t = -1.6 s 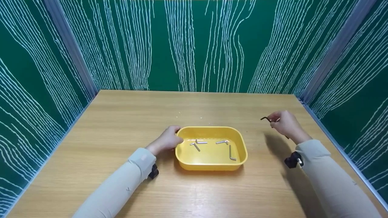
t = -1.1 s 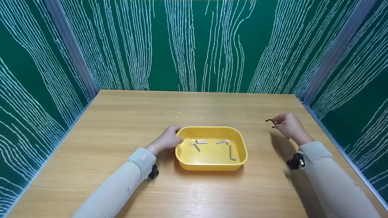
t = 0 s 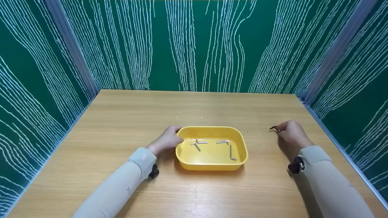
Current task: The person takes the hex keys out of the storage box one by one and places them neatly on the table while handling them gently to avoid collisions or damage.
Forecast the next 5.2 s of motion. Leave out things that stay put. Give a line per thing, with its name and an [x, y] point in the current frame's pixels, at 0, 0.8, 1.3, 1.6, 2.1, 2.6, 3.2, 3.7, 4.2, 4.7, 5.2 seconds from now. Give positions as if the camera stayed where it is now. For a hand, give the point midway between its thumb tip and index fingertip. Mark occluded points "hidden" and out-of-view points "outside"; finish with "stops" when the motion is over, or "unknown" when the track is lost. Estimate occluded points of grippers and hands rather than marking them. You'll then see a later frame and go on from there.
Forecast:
right hand: [287, 131] [286, 133] [286, 132] [284, 128] [279, 121] [270, 118] [262, 116] [256, 114] [249, 115] [243, 116] [235, 119]

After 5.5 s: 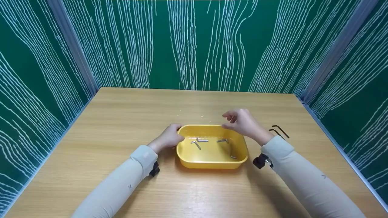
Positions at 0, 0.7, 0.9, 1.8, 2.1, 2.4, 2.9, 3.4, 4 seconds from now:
right hand: [230, 121] [223, 128] [223, 130] [227, 136] [229, 142] [230, 145] [236, 150] stops

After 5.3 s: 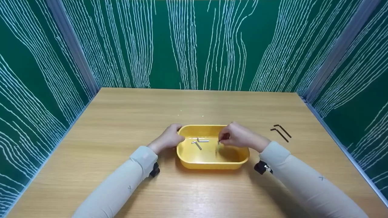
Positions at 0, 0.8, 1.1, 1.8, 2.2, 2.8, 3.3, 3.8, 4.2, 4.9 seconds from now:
longer silver hex key: [224, 142] [227, 138] [227, 137] [234, 133] [239, 129] [247, 126] [255, 128] [262, 129] [269, 130] [274, 134]
right hand: [228, 141] [230, 137] [231, 135] [237, 130] [242, 126] [250, 122] [256, 122] [263, 123] [271, 125] [277, 128]

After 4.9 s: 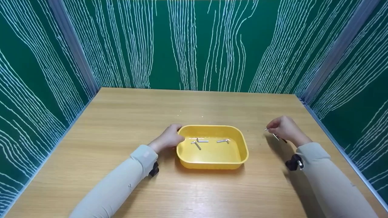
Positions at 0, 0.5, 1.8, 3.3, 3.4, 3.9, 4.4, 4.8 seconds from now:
right hand: [276, 129] [278, 132] [276, 131] [269, 118] [267, 118] [260, 117] [254, 118] [248, 120]

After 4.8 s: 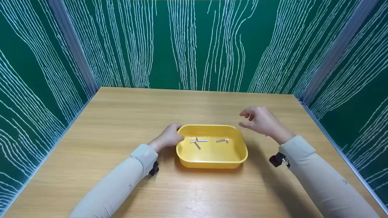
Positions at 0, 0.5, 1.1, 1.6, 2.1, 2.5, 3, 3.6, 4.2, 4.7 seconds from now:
right hand: [247, 119] [239, 122] [229, 128] [219, 134] [211, 138] [207, 139] [203, 140] [203, 143] [202, 145] [206, 147]

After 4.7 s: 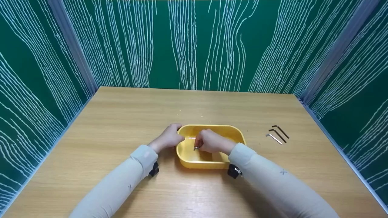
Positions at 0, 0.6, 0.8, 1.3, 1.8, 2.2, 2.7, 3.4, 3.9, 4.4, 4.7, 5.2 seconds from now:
short silver hex key: [197, 148] [199, 148] [198, 146] [200, 144] [205, 140] [209, 137] [212, 134] [219, 131] [225, 128] [232, 126] [236, 125] [241, 124]
right hand: [206, 147] [209, 148] [209, 146] [209, 144] [214, 141] [217, 138] [222, 137] [229, 133] [234, 130] [241, 129] [244, 128] [249, 125]

